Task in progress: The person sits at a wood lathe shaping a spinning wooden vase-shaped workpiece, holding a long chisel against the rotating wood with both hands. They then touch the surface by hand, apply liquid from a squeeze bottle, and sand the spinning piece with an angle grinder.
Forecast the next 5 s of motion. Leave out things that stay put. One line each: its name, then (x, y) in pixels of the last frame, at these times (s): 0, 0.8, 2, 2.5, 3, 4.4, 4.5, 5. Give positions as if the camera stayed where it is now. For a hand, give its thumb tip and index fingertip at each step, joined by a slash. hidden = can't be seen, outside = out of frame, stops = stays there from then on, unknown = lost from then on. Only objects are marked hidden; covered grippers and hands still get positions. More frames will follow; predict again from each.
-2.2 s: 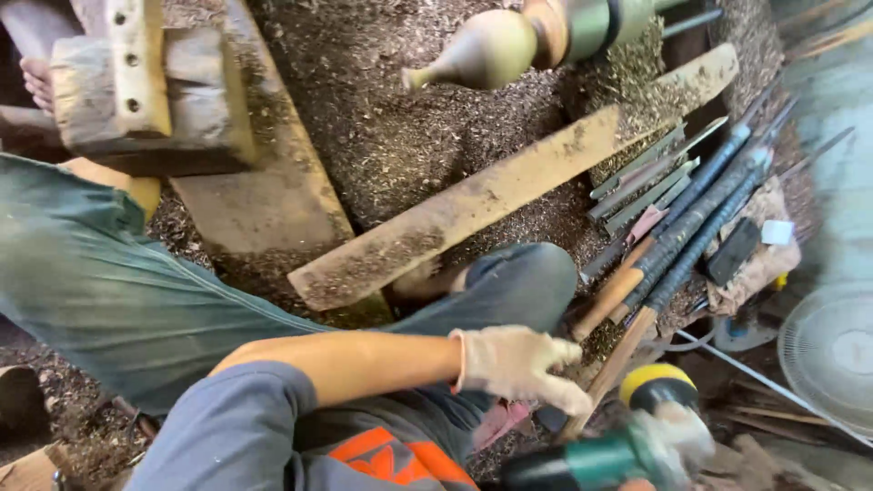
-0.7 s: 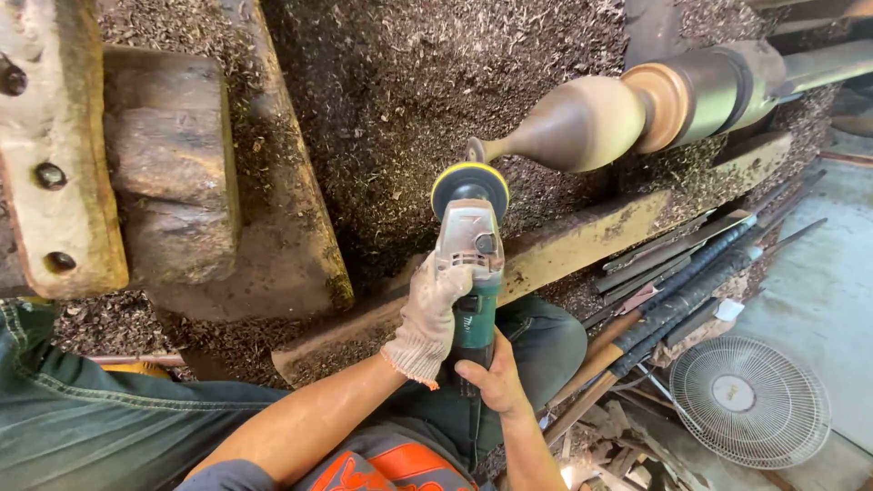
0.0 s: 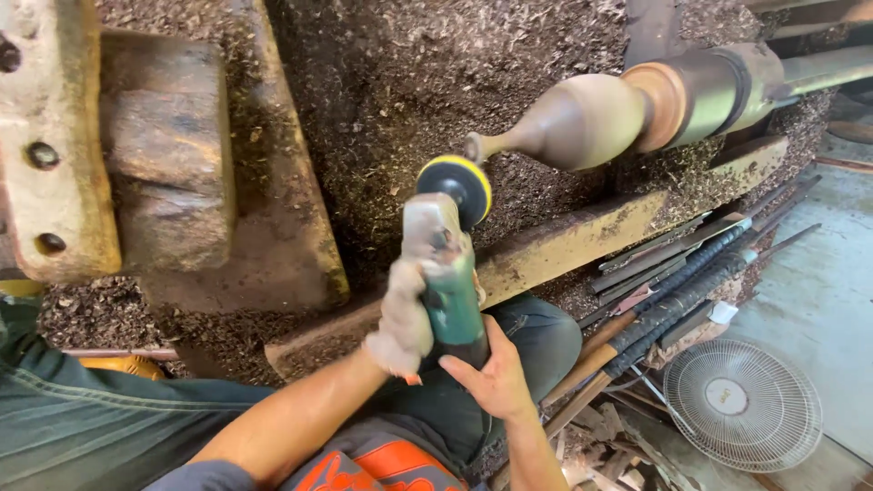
green angle grinder with yellow-rimmed sanding pad: (446, 256) (504, 245) (501, 238) (518, 239) (579, 236) (545, 234) stops
left hand: (419, 268)/(459, 254) (573, 289)/(521, 237) (565, 281)/(515, 225) (578, 292)/(538, 235) (587, 267)/(589, 221) (545, 258)/(550, 229) (546, 258)/(550, 227) (556, 259)/(550, 220)
right hand: (446, 357)/(461, 314) (516, 320)/(493, 289) (510, 326)/(491, 295) (518, 331)/(512, 302) (548, 305)/(579, 282) (528, 302)/(554, 274) stops

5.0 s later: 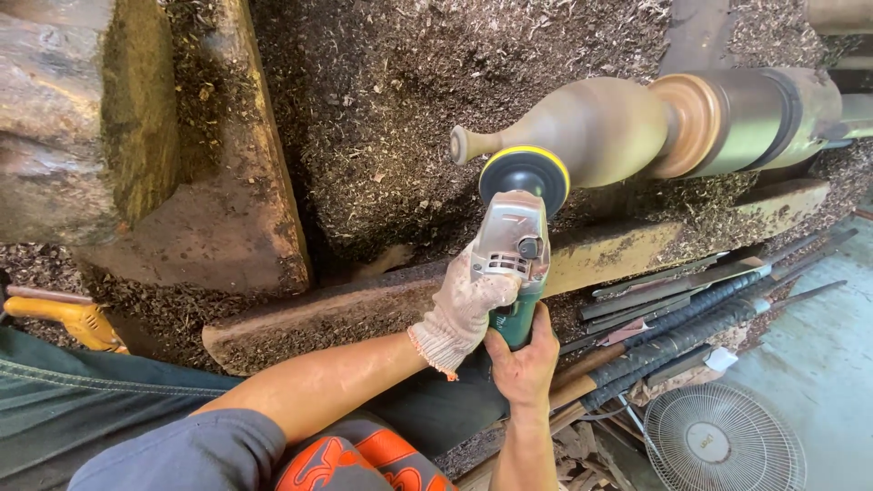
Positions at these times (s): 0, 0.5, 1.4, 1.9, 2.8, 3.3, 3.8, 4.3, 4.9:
green angle grinder with yellow-rimmed sanding pad: (516, 251) (516, 249) (517, 249) (536, 250) (523, 254) (519, 254) stops
left hand: (516, 286)/(522, 236) (521, 282)/(527, 232) (518, 282)/(525, 227) (534, 287)/(545, 234) (523, 287)/(530, 237) (526, 289)/(527, 240) (536, 286)/(520, 234) (545, 290)/(514, 228) (526, 283)/(527, 237)
right hand: (484, 327)/(516, 299) (486, 327)/(517, 295) (485, 329)/(515, 301) (496, 332)/(530, 301) (488, 332)/(520, 300) (492, 334)/(517, 297) (499, 333)/(515, 291) (503, 332)/(514, 297) (489, 328)/(513, 295)

